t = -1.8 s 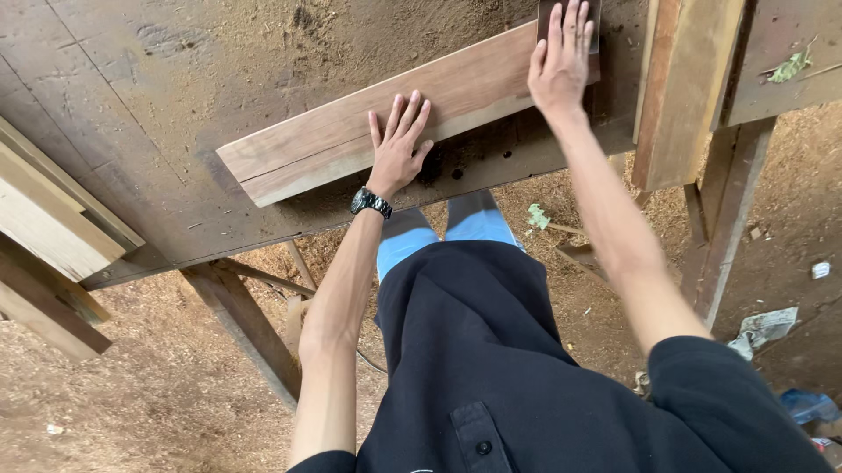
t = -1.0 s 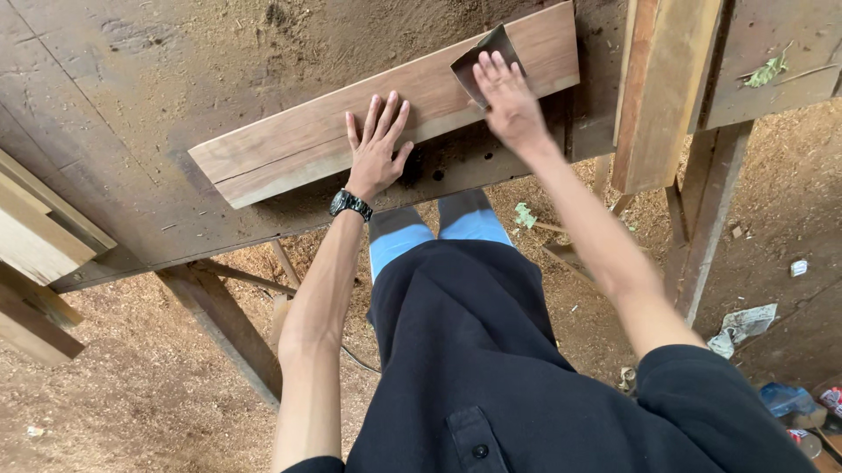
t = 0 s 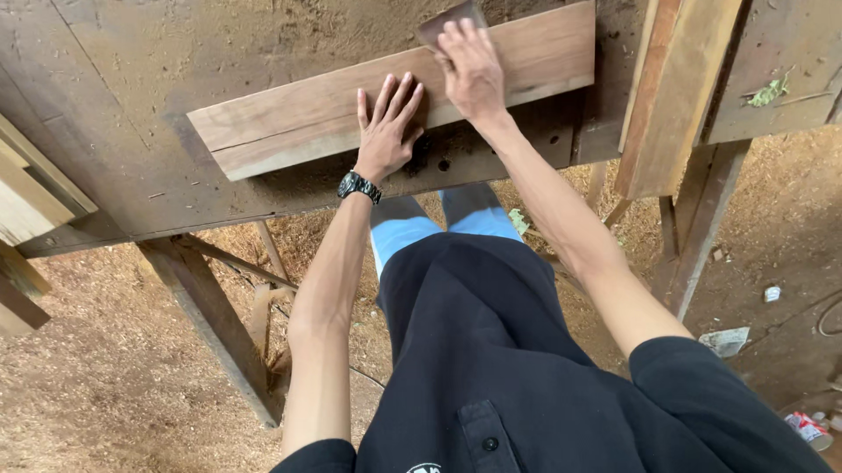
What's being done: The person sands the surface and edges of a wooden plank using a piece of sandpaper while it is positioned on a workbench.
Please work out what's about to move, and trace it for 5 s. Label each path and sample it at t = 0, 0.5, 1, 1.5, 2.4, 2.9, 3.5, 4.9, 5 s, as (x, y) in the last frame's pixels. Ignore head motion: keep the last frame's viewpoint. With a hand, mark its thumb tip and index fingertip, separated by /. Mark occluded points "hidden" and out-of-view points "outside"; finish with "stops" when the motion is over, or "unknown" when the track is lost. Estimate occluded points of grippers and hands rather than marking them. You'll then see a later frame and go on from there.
dark brown sandpaper piece: (454, 32) (502, 7) outside outside (403, 30) (461, 20) (467, 19) (298, 59) (238, 85)
left hand: (420, 133)/(419, 85) (419, 130)/(417, 82) (419, 129)/(417, 82) (355, 133)/(320, 101) (350, 130)/(317, 102) (355, 138)/(317, 107) (352, 138)/(306, 109) (331, 145)/(314, 115) (333, 145)/(312, 115)
right hand: (452, 49)/(453, 44) (488, 28)/(490, 23) (515, 11)/outside (542, 12)/(544, 1) (398, 50)/(392, 45) (447, 28)/(452, 25) (452, 38)/(458, 27) (298, 80)/(299, 69) (246, 113)/(240, 101)

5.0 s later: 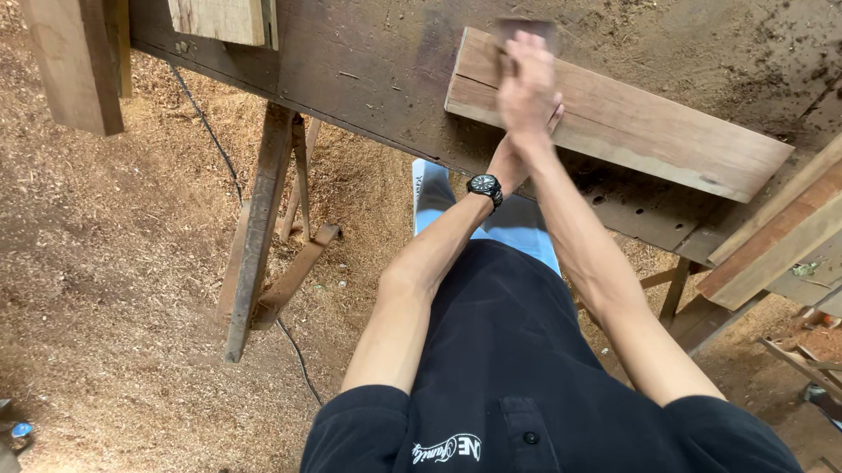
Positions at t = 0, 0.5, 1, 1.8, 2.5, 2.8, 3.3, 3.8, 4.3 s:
dark brown sandpaper piece: (526, 38) (586, 53) (576, 62) (578, 64) (605, 88) (563, 82) (675, 125) (749, 165) (739, 162)
left hand: (541, 138)/(555, 105) (540, 138)/(553, 104) (538, 139)/(552, 106) (538, 144)/(549, 107) (532, 153)/(545, 122) (529, 151)/(541, 117) (530, 152)/(546, 118) (529, 152)/(532, 109) (533, 151)/(533, 106)
right hand: (508, 64)/(508, 50) (577, 65)/(576, 56) (578, 84)/(573, 68) (572, 81)/(571, 65) (596, 105)/(587, 94) (558, 114)/(555, 92) (657, 141)/(656, 127) (741, 166)/(736, 160) (724, 173)/(714, 169)

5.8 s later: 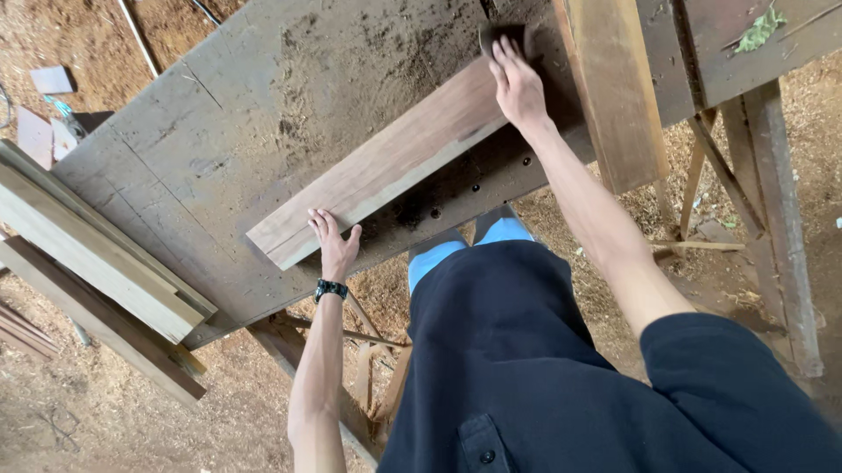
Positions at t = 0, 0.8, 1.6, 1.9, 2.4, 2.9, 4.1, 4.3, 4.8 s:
dark brown sandpaper piece: (503, 43) (524, 87) (513, 51) (526, 107) (510, 105) (486, 96) (494, 72) (473, 106) (491, 87)
left hand: (359, 228)/(319, 208) (365, 231)/(320, 212) (367, 233)/(317, 216) (367, 233)/(315, 216) (370, 232)/(314, 216) (441, 156)/(448, 121) (421, 157)/(432, 131) (423, 158)/(434, 133) (426, 163)/(437, 138)
right hand: (496, 60)/(494, 42) (521, 115)/(520, 93) (502, 72)/(505, 53) (518, 129)/(520, 108) (502, 126)/(502, 104) (474, 120)/(478, 95) (472, 95)/(485, 77) (455, 124)/(468, 105) (472, 108)/(484, 89)

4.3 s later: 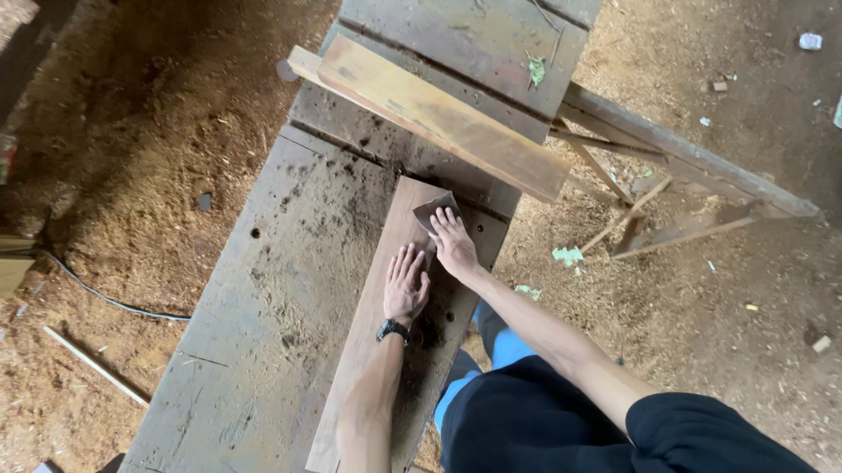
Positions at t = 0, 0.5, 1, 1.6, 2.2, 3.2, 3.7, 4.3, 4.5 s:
dark brown sandpaper piece: (437, 215) (442, 196) (441, 192) (437, 185) (433, 185) (451, 205) (438, 205) (468, 161) (454, 134)
left hand: (424, 273)/(421, 250) (428, 276)/(425, 252) (427, 280)/(424, 256) (423, 282)/(421, 257) (422, 282)/(421, 257) (421, 283)/(419, 259) (422, 260)/(420, 236) (438, 290)/(424, 265) (444, 290)/(431, 262)
right hand: (432, 236)/(433, 217) (437, 217)/(437, 200) (440, 213)/(439, 197) (439, 201)/(436, 188) (442, 204)/(436, 189) (455, 221)/(453, 205) (436, 226)/(429, 207) (468, 182)/(460, 166) (451, 152)/(445, 136)

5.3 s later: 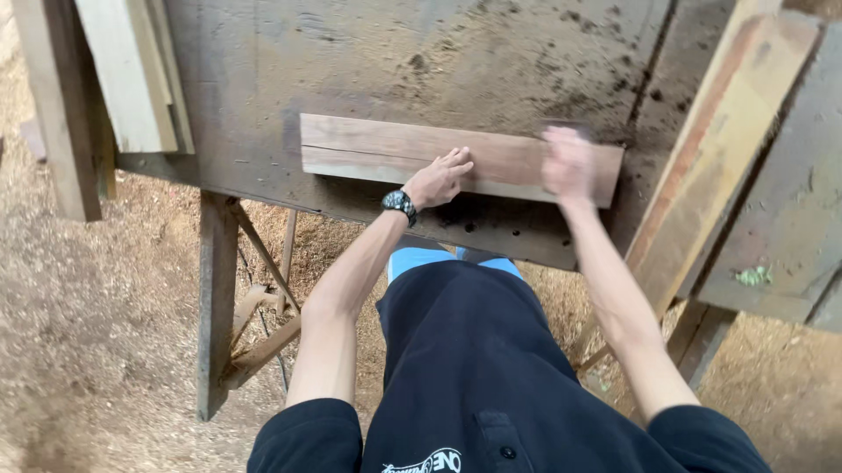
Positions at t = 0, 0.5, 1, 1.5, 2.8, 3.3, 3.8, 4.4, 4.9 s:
dark brown sandpaper piece: (563, 138) (471, 117) (451, 113) (488, 118) (332, 101) (426, 110) (593, 161) (588, 182) (512, 175)
left hand: (455, 185)/(471, 162) (399, 191)/(394, 148) (375, 198)/(377, 155) (319, 197)/(322, 159) (321, 197)/(320, 159) (327, 205)/(327, 162) (338, 201)/(330, 160) (350, 197)/(327, 156) (352, 185)/(332, 148)
right hand: (555, 151)/(549, 139) (457, 127)/(460, 118) (437, 121)/(436, 113) (464, 119)/(474, 111) (333, 121)/(321, 107) (419, 129)/(417, 109) (562, 166)/(571, 154) (570, 191)/(577, 174) (505, 198)/(499, 179)

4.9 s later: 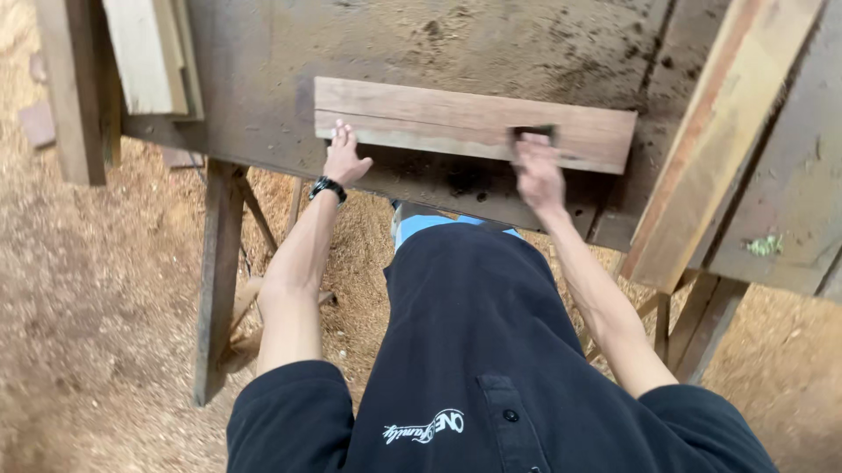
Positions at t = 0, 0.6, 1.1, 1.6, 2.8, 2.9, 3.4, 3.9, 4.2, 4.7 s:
dark brown sandpaper piece: (533, 141) (418, 125) (450, 126) (431, 128) (422, 132) (472, 153) (407, 161) (421, 178) (512, 149) (413, 143)
left hand: (366, 162)/(345, 125) (343, 177)/(325, 138) (324, 182)/(312, 146) (317, 186)/(310, 145) (331, 167)/(313, 127) (330, 163)/(311, 127) (345, 168)/(296, 127) (360, 171)/(314, 137) (348, 163)/(301, 128) (357, 152)/(315, 112)
right hand: (526, 165)/(520, 145) (398, 148)/(403, 124) (431, 132)/(444, 113) (411, 138)/(423, 122) (398, 147)/(412, 130) (449, 156)/(468, 142) (395, 182)/(397, 180) (418, 196)/(420, 171) (490, 167)/(502, 145) (413, 170)/(410, 148)

